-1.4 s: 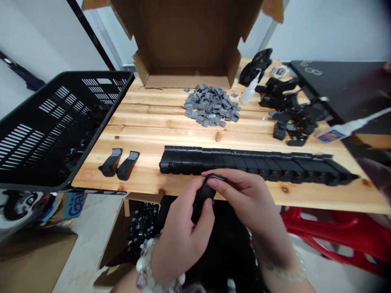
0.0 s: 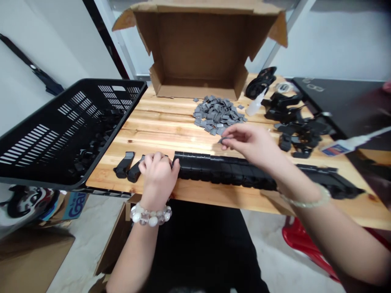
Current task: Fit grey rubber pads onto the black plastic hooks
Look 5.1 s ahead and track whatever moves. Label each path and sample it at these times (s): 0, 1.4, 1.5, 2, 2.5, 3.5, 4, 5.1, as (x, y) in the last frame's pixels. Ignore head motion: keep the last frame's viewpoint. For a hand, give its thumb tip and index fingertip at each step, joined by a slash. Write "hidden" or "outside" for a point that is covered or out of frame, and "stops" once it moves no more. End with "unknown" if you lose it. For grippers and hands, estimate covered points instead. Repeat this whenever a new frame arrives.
black plastic hook: (179, 164) (202, 196) (205, 192) (213, 196) (215, 199) (214, 207) (212, 206) (210, 199)
grey rubber pad: (222, 141) (233, 205) (233, 212) (226, 187) (224, 187) (227, 188) (222, 188) (220, 184)
left hand: (176, 161)/(171, 170) (217, 202)/(210, 194) (217, 201)/(213, 193) (220, 203)/(225, 194) (222, 207)/(228, 195) (221, 212)/(225, 198) (217, 210)/(220, 194) (216, 204)/(220, 195)
right hand: (223, 141)/(221, 139) (235, 203)/(236, 193) (234, 209)/(233, 208) (230, 187)/(236, 189) (229, 189)/(232, 191) (220, 190)/(219, 184) (215, 189)/(215, 186) (212, 185)/(209, 187)

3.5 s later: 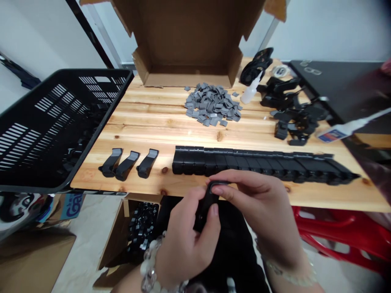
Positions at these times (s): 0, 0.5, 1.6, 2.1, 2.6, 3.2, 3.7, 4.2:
black plastic hook: (206, 203) (204, 203) (201, 196) (203, 193) (199, 191) (157, 157) (155, 160) (155, 160)
black plastic hook: (179, 160) (179, 160) (179, 160) (179, 160) (179, 160) (179, 160) (179, 160) (187, 161)
grey rubber pad: (218, 184) (213, 184) (212, 179) (210, 177) (206, 177) (159, 150) stops
grey rubber pad: hidden hidden hidden hidden hidden hidden (222, 123) (227, 149)
left hand: (213, 208)/(217, 194) (209, 207)/(212, 189) (207, 201)/(212, 190) (209, 200)/(213, 187) (197, 195)/(202, 181) (152, 158)/(156, 146) (178, 155)/(174, 165) (179, 157)/(185, 169)
right hand: (211, 186)/(210, 180) (206, 185)/(206, 182) (204, 180)/(200, 183) (209, 176)/(205, 182) (198, 179)/(199, 178) (227, 139)/(225, 138) (222, 122)/(222, 125) (233, 148)/(231, 146)

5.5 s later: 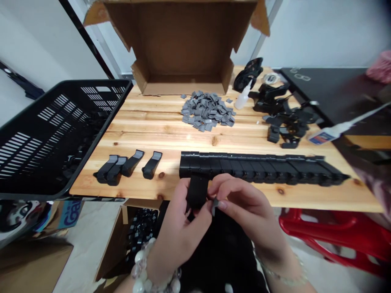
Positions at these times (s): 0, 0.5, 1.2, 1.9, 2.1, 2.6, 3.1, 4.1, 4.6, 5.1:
black plastic hook: (152, 165) (152, 165) (152, 165) (152, 165) (152, 165) (152, 165) (149, 153) (147, 159) stops
black plastic hook: (197, 192) (203, 192) (203, 194) (205, 199) (203, 201) (186, 180) (162, 159) (162, 165) stops
black plastic hook: (186, 164) (186, 164) (186, 164) (186, 164) (186, 164) (186, 164) (186, 164) (195, 180) (201, 186) (190, 183)
grey rubber pad: (214, 205) (209, 183) (207, 181) (213, 181) (212, 183) (192, 172) (163, 155) stops
grey rubber pad: hidden hidden hidden hidden hidden hidden (208, 126) (209, 194) (209, 203) (213, 196)
left hand: (210, 199)/(208, 188) (212, 200)/(210, 180) (211, 201)/(210, 181) (212, 205)/(214, 187) (210, 204)/(214, 188) (184, 184)/(189, 174) (162, 162)/(160, 151) (195, 185)/(197, 183) (203, 193)/(200, 185) (197, 191)/(197, 185)
right hand: (217, 200)/(218, 201) (216, 182)/(218, 184) (213, 180)/(213, 182) (206, 184)/(199, 180) (205, 186)/(199, 181) (195, 176)/(191, 170) (209, 129)/(207, 126) (217, 193)/(213, 197) (213, 200)/(210, 201) (218, 199)/(213, 199)

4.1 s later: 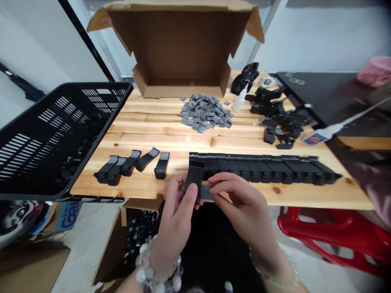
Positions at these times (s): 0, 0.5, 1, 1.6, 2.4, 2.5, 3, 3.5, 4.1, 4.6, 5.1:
black plastic hook: (162, 165) (162, 165) (162, 165) (162, 165) (162, 165) (162, 165) (162, 165) (162, 165) (162, 165) (156, 158) (158, 158)
black plastic hook: (194, 178) (199, 184) (189, 182) (194, 188) (206, 194) (206, 194) (206, 196) (205, 196) (201, 199) (173, 161) (172, 163)
grey rubber pad: (206, 192) (207, 201) (211, 194) (213, 197) (213, 185) (213, 184) (211, 182) (215, 181) (208, 183) (175, 156) (174, 156)
left hand: (194, 183)/(195, 182) (202, 191)/(198, 183) (196, 189)/(195, 184) (208, 200)/(198, 188) (209, 202)/(209, 187) (209, 202)/(208, 187) (210, 203)/(212, 186) (208, 203)/(213, 187) (202, 203)/(203, 187) (169, 164)/(170, 150) (192, 162)/(189, 167)
right hand: (215, 191)/(211, 194) (211, 198)/(208, 199) (216, 197)/(211, 196) (217, 201)/(218, 195) (219, 184)/(220, 186) (219, 185)/(219, 187) (216, 183)/(220, 187) (213, 183)/(217, 177) (201, 184)/(192, 186) (208, 137)/(204, 140) (203, 131)/(200, 134)

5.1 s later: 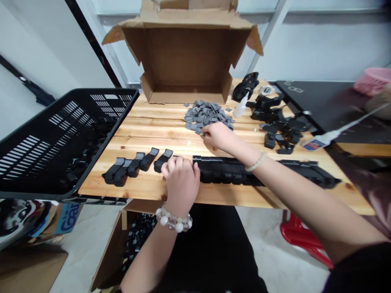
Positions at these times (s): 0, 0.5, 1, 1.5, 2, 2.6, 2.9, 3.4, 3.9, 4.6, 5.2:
black plastic hook: (178, 165) (178, 167) (178, 167) (178, 167) (178, 167) (178, 167) (178, 167) (178, 167) (178, 167) (168, 163) (166, 164)
black plastic hook: (198, 165) (192, 167) (197, 178) (198, 181) (195, 182) (212, 191) (212, 193) (213, 193) (212, 195) (184, 163) (186, 162)
grey rubber pad: (202, 133) (213, 169) (217, 189) (217, 193) (216, 194) (220, 182) (217, 182) (219, 179) (218, 179) (186, 158) (186, 158)
left hand: (196, 164)/(192, 169) (187, 168)/(190, 174) (208, 190)/(204, 182) (210, 192)/(207, 187) (208, 195)/(204, 187) (215, 198)/(216, 187) (216, 200)/(221, 187) (217, 201)/(221, 187) (216, 201)/(218, 186) (184, 165)/(182, 153) (208, 167)/(204, 162)
right hand: (207, 135)/(203, 138) (215, 173)/(217, 169) (222, 190)/(219, 188) (223, 194)/(230, 181) (224, 197)/(224, 182) (224, 183)/(227, 183) (222, 183)/(223, 184) (221, 182)/(226, 173) (212, 182)/(207, 185) (204, 131)/(203, 132) (205, 126)/(203, 129)

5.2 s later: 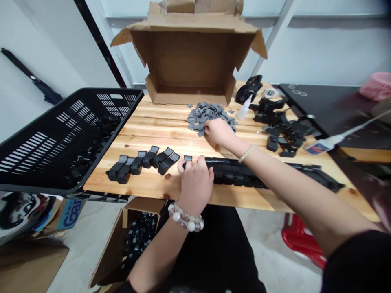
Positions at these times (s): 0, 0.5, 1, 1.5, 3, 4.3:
black plastic hook: (210, 164) (199, 165) (202, 175) (207, 181) (212, 191) (187, 171)
grey rubber pad: (205, 132) (218, 166) (216, 184) (224, 180) (219, 179) (190, 162)
left hand: (210, 168)/(206, 163) (196, 170)/(193, 160) (209, 186)/(198, 167) (209, 188)/(201, 169) (213, 197)/(211, 172) (215, 172)/(210, 158)
right hand: (208, 128)/(206, 130) (222, 169)/(220, 166) (221, 195)/(228, 185) (228, 184)/(229, 179) (215, 181)/(212, 175) (205, 131)/(205, 134)

